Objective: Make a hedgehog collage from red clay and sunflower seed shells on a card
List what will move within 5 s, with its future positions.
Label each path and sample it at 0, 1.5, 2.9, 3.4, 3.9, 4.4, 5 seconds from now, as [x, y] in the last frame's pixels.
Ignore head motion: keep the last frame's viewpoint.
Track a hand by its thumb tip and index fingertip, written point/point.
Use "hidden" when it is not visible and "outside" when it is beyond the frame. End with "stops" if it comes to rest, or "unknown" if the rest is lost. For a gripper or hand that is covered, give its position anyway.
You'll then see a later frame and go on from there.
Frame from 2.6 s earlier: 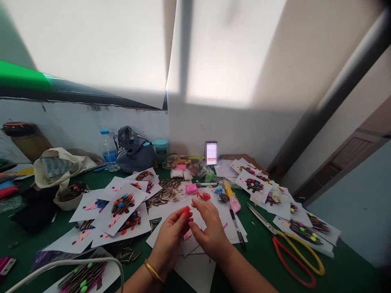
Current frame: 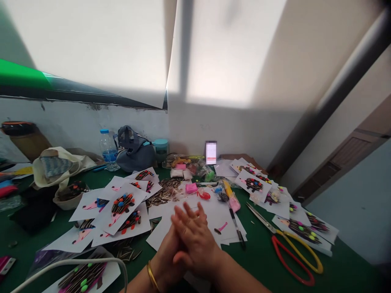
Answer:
red clay lump: hidden [193, 219] [184, 219] [191, 221] [194, 216] hidden hidden
left hand: [176, 208]/[190, 200] [191, 214]/[197, 221] [180, 209]/[195, 205] [189, 211]/[198, 218] [191, 214]/[193, 215] [168, 209]/[186, 201] [186, 219]/[193, 203]
right hand: [169, 264]/[171, 218] [188, 226]/[184, 213] [183, 234]/[180, 206] [188, 225]/[184, 215] [196, 217]/[195, 208] [165, 281]/[166, 223] [166, 286]/[162, 232]

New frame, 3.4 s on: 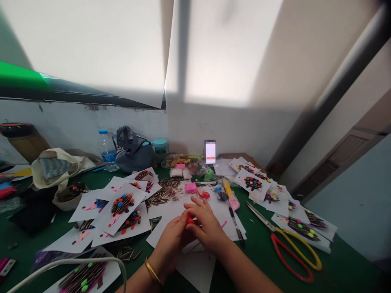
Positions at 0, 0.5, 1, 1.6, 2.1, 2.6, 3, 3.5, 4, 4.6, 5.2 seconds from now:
red clay lump: [190, 221] [194, 215] hidden hidden hidden hidden [186, 228] [193, 215] [191, 218] [193, 217] [192, 214]
left hand: [188, 210]/[198, 217] [190, 213]/[193, 214] [168, 208]/[186, 200] [186, 219]/[193, 203] unknown
right hand: [187, 225]/[183, 214] [195, 216]/[194, 207] [164, 280]/[165, 223] [166, 285]/[161, 231] [162, 291]/[158, 236] [166, 281]/[162, 232] [180, 242]/[180, 208] [194, 218]/[194, 194] [186, 229]/[185, 212] [188, 228]/[187, 209] [193, 218]/[190, 208]

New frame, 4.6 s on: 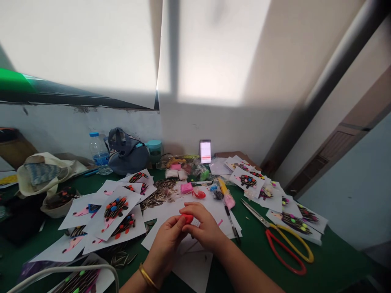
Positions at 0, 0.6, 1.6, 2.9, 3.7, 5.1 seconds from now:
red clay lump: [188, 218] [187, 215] [183, 217] [193, 220] hidden [179, 219]
left hand: [185, 215]/[189, 218] [181, 212]/[185, 213] [182, 213]/[188, 209] [188, 218]/[193, 215] [173, 212]/[185, 203] [187, 217]/[193, 223]
right hand: [182, 230]/[181, 210] [188, 219]/[184, 210] [182, 224]/[180, 213] [183, 225]/[182, 204] [160, 285]/[160, 225] [183, 226]/[177, 215]

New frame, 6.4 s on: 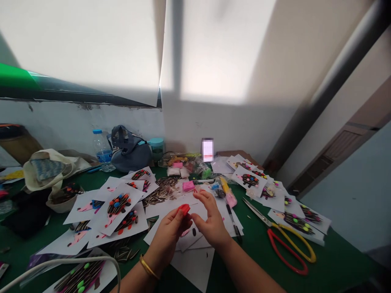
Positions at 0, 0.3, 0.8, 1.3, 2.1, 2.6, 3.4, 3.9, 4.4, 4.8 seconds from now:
red clay lump: [185, 209] [188, 211] [191, 207] [187, 210] [182, 212] [190, 211] [188, 216] [189, 208] [187, 214] [188, 212]
left hand: [185, 210]/[190, 208] [187, 211]/[186, 211] [184, 209]/[186, 209] [188, 211]/[187, 210] [187, 211]/[189, 211] [186, 211]/[188, 213] [186, 210]/[183, 202] [179, 206]/[185, 208] [185, 209]/[186, 210] [186, 210]/[187, 217]
right hand: [190, 216]/[190, 198] [187, 215]/[186, 209] [194, 208]/[190, 203] [192, 211]/[189, 201] [188, 221]/[184, 211] [190, 211]/[191, 204] [183, 225]/[183, 202] [197, 204]/[193, 199] [183, 226]/[184, 201] [188, 215]/[183, 208]

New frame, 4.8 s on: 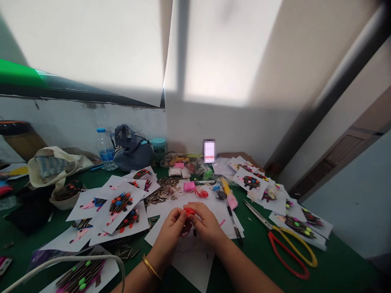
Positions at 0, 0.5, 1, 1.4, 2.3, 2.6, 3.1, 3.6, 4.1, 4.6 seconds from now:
red clay lump: [189, 212] [187, 214] [188, 213] [187, 215] [185, 219] [186, 216] hidden hidden hidden hidden
left hand: [188, 210]/[189, 217] [190, 212]/[190, 208] [182, 206]/[189, 209] [187, 210]/[188, 209] [180, 207]/[189, 208] [180, 206]/[191, 210] [181, 207]/[198, 206] [185, 210]/[195, 212] [176, 208]/[193, 203] [181, 213]/[191, 201]
right hand: [190, 215]/[184, 208] [188, 219]/[187, 210] [190, 215]/[189, 200] [183, 225]/[184, 204] [186, 232]/[182, 201] [185, 224]/[182, 207] [184, 225]/[180, 204] [200, 206]/[195, 196] [171, 253]/[170, 212] [174, 249]/[172, 209]

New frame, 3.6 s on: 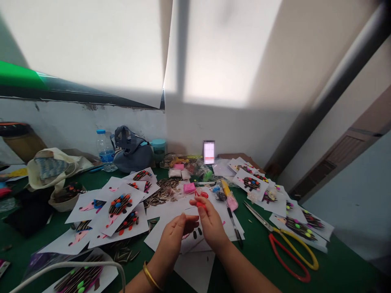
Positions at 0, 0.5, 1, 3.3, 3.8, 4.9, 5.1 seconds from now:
left hand: [185, 213]/[195, 214] [176, 211]/[193, 204] [181, 215]/[191, 203] [185, 218]/[196, 208] [170, 210]/[185, 200] [169, 208]/[181, 197] unknown
right hand: [200, 208]/[194, 198] [170, 256]/[170, 215] [174, 252]/[172, 211] [156, 257]/[157, 218] [156, 269]/[157, 223] [155, 278]/[152, 230] unknown

